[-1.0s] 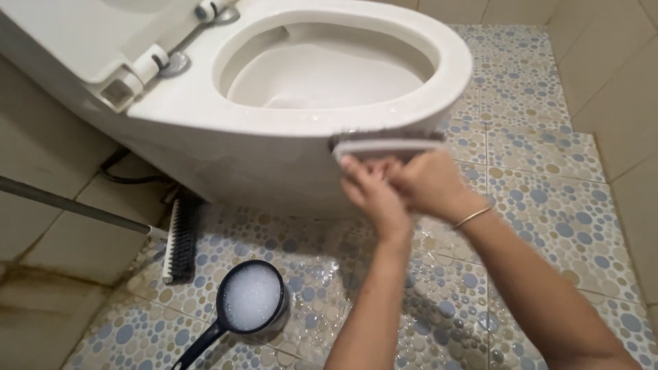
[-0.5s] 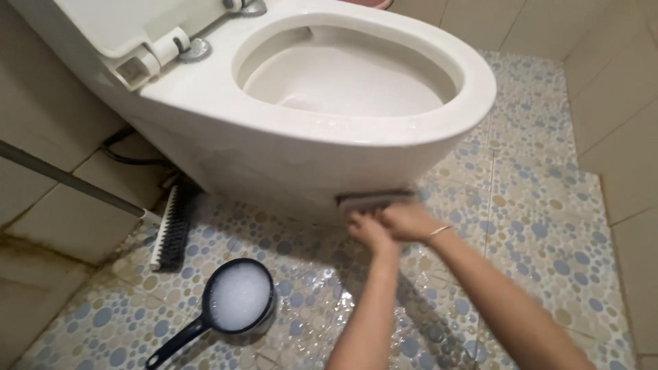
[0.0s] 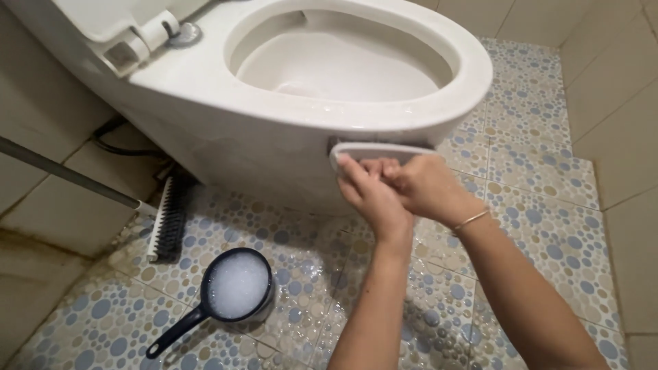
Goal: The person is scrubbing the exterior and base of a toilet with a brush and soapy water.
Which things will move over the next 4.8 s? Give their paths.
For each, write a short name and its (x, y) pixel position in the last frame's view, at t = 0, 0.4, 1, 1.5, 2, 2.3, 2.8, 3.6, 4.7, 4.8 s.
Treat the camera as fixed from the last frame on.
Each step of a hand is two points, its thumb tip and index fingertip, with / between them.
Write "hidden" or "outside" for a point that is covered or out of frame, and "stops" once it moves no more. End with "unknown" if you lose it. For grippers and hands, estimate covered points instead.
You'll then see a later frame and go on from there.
gray handheld scrub brush with dark pad: (383, 152) (336, 195) (355, 252) (372, 271) (366, 230) (361, 198) (329, 198) (328, 219) (330, 218) (348, 218)
black plastic water dipper: (236, 286) (236, 286) (239, 288) (239, 364) (357, 290) (271, 300) (234, 308) (225, 306) (253, 291) (256, 293)
left hand: (339, 162)/(366, 173) (303, 197)/(313, 200) (217, 317)/(203, 302) (201, 351)/(189, 351) (295, 221)/(264, 230) (229, 261)/(202, 258) (212, 339)/(194, 335) (197, 331)/(180, 341) (227, 318)/(211, 318) (228, 317)/(212, 316)
right hand: (376, 183)/(390, 188) (333, 218)/(339, 219) (342, 240)/(361, 259) (353, 255)/(363, 266) (351, 252)/(350, 245) (343, 227)/(355, 230) (310, 222)/(324, 227) (306, 228)/(323, 236) (325, 221)/(335, 230) (343, 218)/(350, 229)

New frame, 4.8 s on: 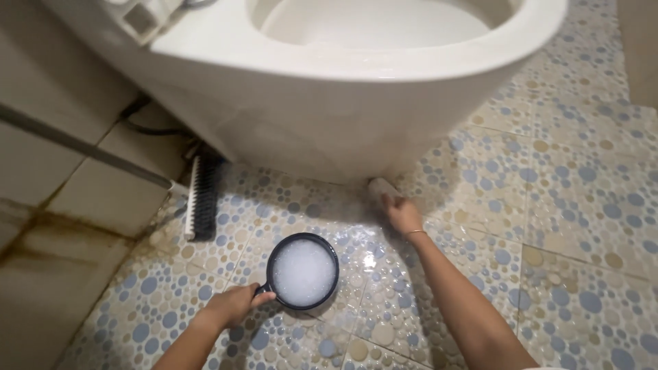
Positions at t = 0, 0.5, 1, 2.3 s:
gray handheld scrub brush with dark pad: (386, 194) (446, 158) (419, 184) (405, 187)
black plastic water dipper: (302, 271) (323, 272) (338, 286) (339, 268)
left hand: (272, 295)/(255, 294) (285, 308)/(289, 297) (313, 309)/(297, 306) (310, 293)/(291, 287)
right hand: (381, 194)/(387, 206) (492, 171)/(461, 188) (452, 188)/(435, 201) (435, 185)/(421, 192)

